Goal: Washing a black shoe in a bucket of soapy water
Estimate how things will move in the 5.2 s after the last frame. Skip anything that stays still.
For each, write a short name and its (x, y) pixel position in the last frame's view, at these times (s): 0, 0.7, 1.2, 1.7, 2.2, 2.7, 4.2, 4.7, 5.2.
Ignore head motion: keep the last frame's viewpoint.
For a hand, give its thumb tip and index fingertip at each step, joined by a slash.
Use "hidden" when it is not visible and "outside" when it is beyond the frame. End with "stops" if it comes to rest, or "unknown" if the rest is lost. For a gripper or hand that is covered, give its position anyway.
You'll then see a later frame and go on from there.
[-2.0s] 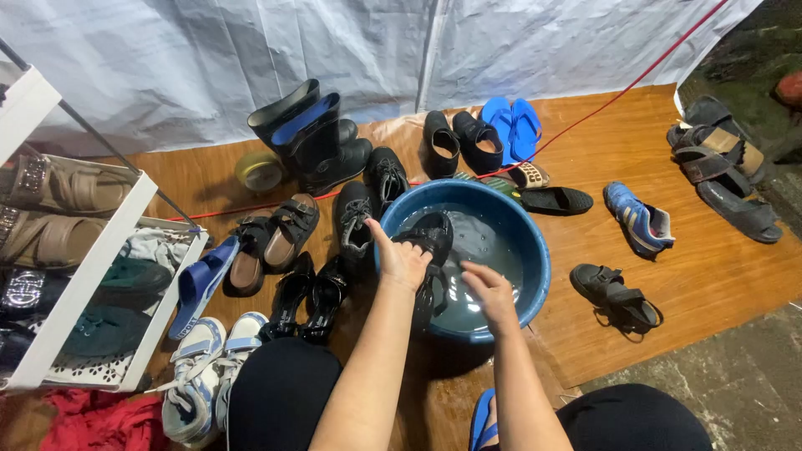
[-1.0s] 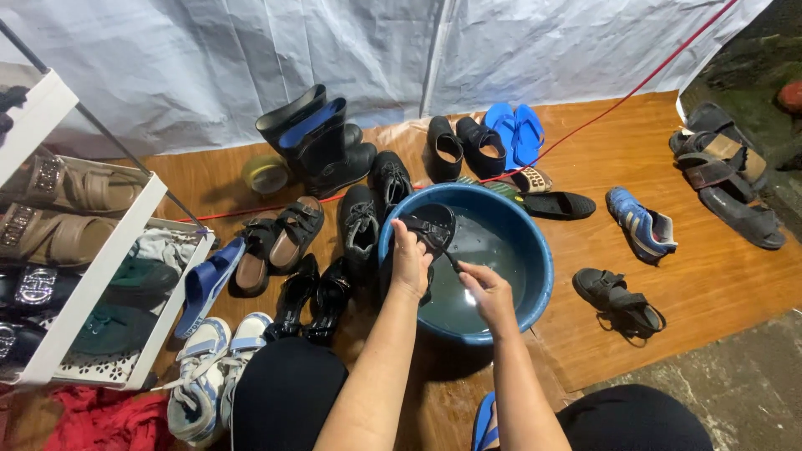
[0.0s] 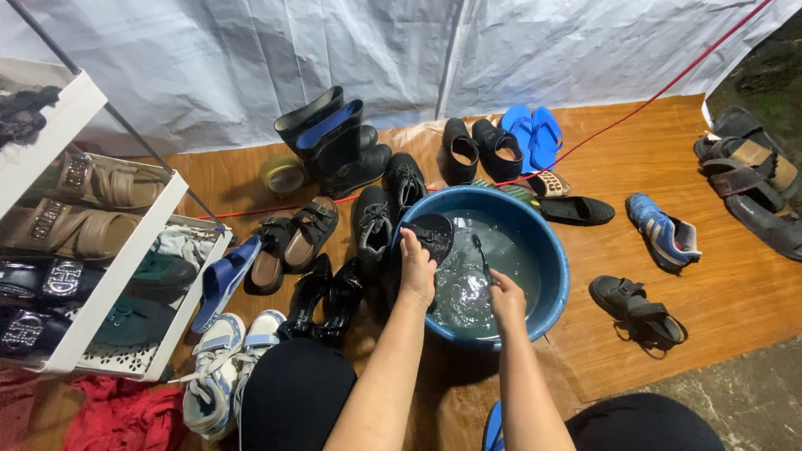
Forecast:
black strappy sandal: (420, 254) (424, 253) (416, 249) (405, 244) (408, 249) (417, 248) (441, 243) (447, 251) (438, 247)
thin black scrubbing brush: (482, 258) (457, 260) (474, 254) (480, 281) (501, 240) (506, 229) (476, 266) (487, 250) (486, 301)
left hand: (399, 223)/(405, 225) (396, 225)/(401, 229) (427, 227)/(423, 226) (424, 231)/(428, 225) (429, 227)/(425, 229) (443, 226)/(442, 233) (397, 218)/(416, 215) (396, 224)/(428, 231) (386, 223)/(418, 221)
right hand: (493, 291)/(488, 273) (461, 291)/(463, 274) (489, 284)/(488, 267) (502, 295)/(493, 289) (518, 271)/(514, 251) (533, 253)/(522, 236) (482, 297)/(479, 275) (487, 283)/(488, 264) (491, 305)/(492, 299)

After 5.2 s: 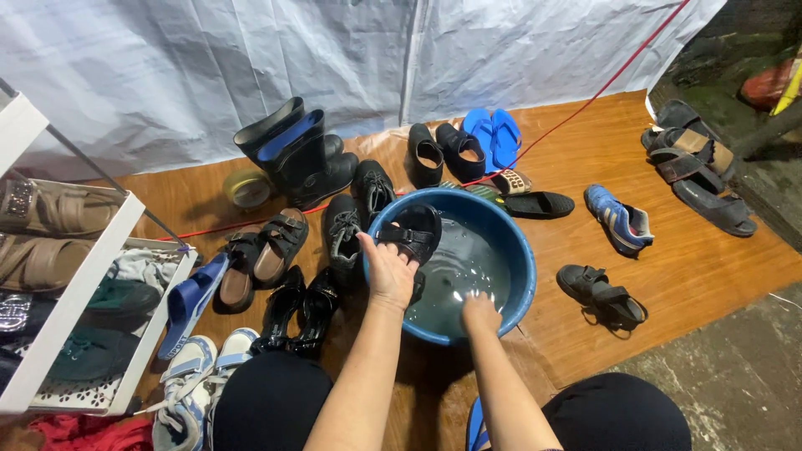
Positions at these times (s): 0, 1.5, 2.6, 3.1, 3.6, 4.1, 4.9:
black strappy sandal: (406, 248) (401, 244) (401, 248) (388, 249) (410, 254) (428, 253) (422, 245)
thin black scrubbing brush: (461, 298) (441, 255) (462, 272) (472, 252) (447, 243) (470, 234) (469, 231)
left hand: (352, 227)/(385, 224) (353, 227)/(388, 233) (346, 226)/(385, 217) (363, 231)/(388, 226) (399, 227)/(426, 234) (440, 259)/(438, 243) (458, 263)/(445, 266)
right hand: (466, 302)/(467, 296) (453, 282)/(446, 261) (469, 292)/(466, 277) (480, 281)/(478, 262) (469, 254)/(462, 245) (501, 241)/(493, 236) (511, 242)/(505, 236)

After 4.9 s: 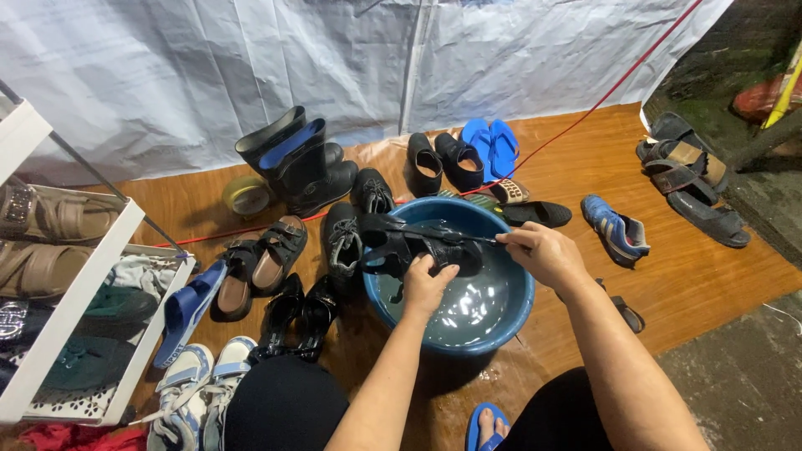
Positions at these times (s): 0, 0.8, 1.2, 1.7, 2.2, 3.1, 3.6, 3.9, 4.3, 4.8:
black strappy sandal: (422, 252) (444, 258) (474, 227) (457, 238) (429, 242) (435, 239) (434, 243) (434, 245) (429, 240) (422, 242)
thin black scrubbing brush: (469, 238) (437, 258) (464, 219) (452, 243) (448, 239) (452, 245) (469, 233) (485, 218) (454, 250) (465, 264)
left hand: (458, 270)/(445, 273) (465, 292)/(454, 286) (449, 261)/(437, 255) (441, 250)/(436, 238) (446, 268)/(438, 259) (445, 260)/(439, 274) (444, 264)/(440, 277) (444, 264)/(439, 278) (430, 260)/(426, 277) (432, 255)/(424, 264)
right hand: (510, 249)/(503, 243) (466, 286)/(455, 260) (476, 258)/(476, 245) (471, 278)/(465, 260) (483, 264)/(464, 246) (492, 266)/(474, 251) (502, 253)/(487, 242) (515, 242)/(498, 225) (482, 273)/(468, 255) (504, 280)/(483, 269)

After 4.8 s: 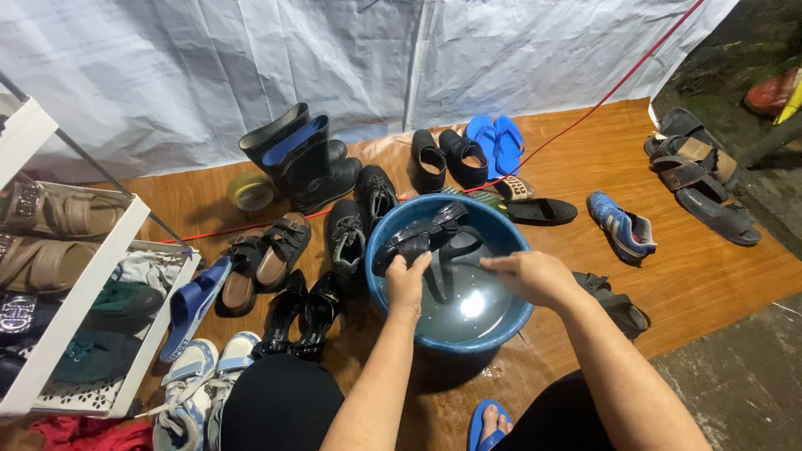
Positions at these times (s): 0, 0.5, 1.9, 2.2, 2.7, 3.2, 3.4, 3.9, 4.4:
black strappy sandal: (424, 239) (428, 245) (427, 260) (429, 258) (426, 252) (423, 247) (420, 248) (416, 251) (413, 257)
thin black scrubbing brush: (466, 262) (468, 233) (453, 249) (476, 241) (486, 238) (478, 231) (467, 236) (480, 300) (469, 243)
right hand: (506, 278)/(485, 266) (497, 246)/(482, 240) (491, 258)/(467, 247) (517, 249)/(497, 240) (520, 254)/(503, 239) (512, 253)/(494, 236) (497, 260)/(482, 242) (490, 298)/(498, 307) (498, 269)/(481, 256)

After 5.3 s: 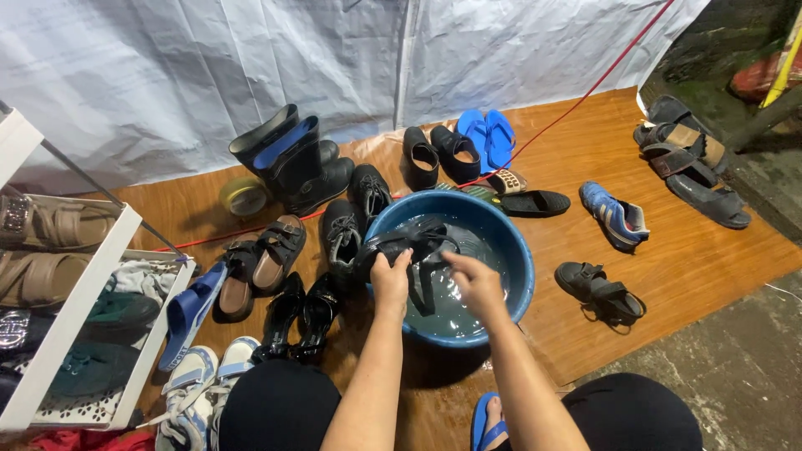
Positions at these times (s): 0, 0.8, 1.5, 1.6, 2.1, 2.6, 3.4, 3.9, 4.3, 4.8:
black strappy sandal: (406, 251) (409, 258) (399, 255) (398, 255) (389, 256) (394, 255) (388, 252) (390, 257) (395, 261) (395, 265)
thin black scrubbing brush: (435, 254) (419, 270) (454, 252) (467, 243) (442, 287) (430, 282) (424, 281) (460, 293) (422, 276) (466, 248)
left hand: (412, 251)/(406, 259) (397, 247)/(394, 254) (387, 248)/(388, 254) (385, 248)/(386, 255) (374, 251)/(377, 259) (373, 249)/(376, 260) (370, 248)/(374, 257) (375, 250)/(378, 258) (381, 254)/(382, 263) (385, 251)/(385, 260)
right hand: (455, 277)/(444, 255) (446, 294)/(433, 279) (468, 282)/(463, 262) (483, 280)/(477, 257) (455, 303)/(448, 295) (448, 300)/(441, 290) (439, 299)/(436, 287) (469, 304)/(456, 296) (449, 292)/(436, 278) (482, 276)/(475, 261)

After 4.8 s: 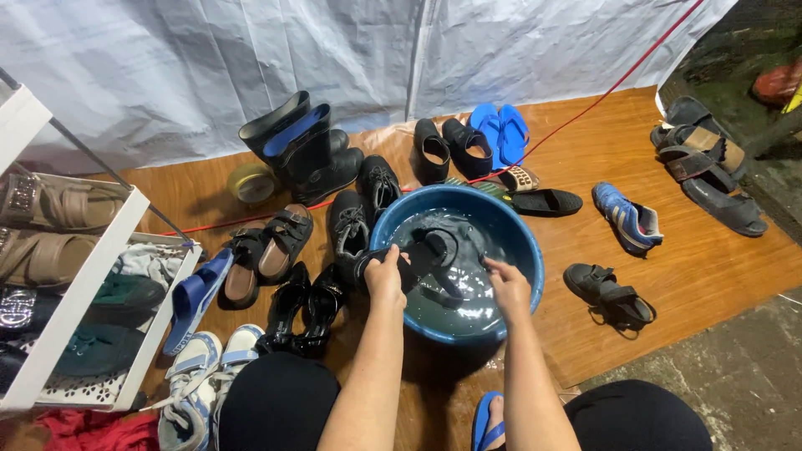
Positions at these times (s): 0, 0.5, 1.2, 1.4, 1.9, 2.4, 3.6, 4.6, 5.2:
black strappy sandal: (403, 261) (404, 264) (402, 266) (403, 266) (402, 259) (407, 257) (414, 259) (426, 261) (408, 262)
thin black scrubbing brush: (476, 247) (468, 263) (464, 288) (454, 261) (469, 297) (436, 256) (450, 257) (514, 220) (472, 288)
left hand: (393, 247)/(394, 255) (390, 246)/(390, 254) (389, 250)/(389, 260) (389, 251)/(388, 261) (385, 247)/(386, 256) (388, 247)/(390, 253) (391, 244)/(398, 250) (406, 244)/(414, 252) (395, 250)/(404, 253)
right hand: (491, 276)/(484, 261) (483, 292)/(482, 274) (475, 302)/(469, 299) (467, 289)/(463, 270) (488, 305)/(484, 303) (460, 275)/(454, 260) (461, 296)/(462, 278) (508, 243)/(507, 245) (480, 307)/(476, 292)

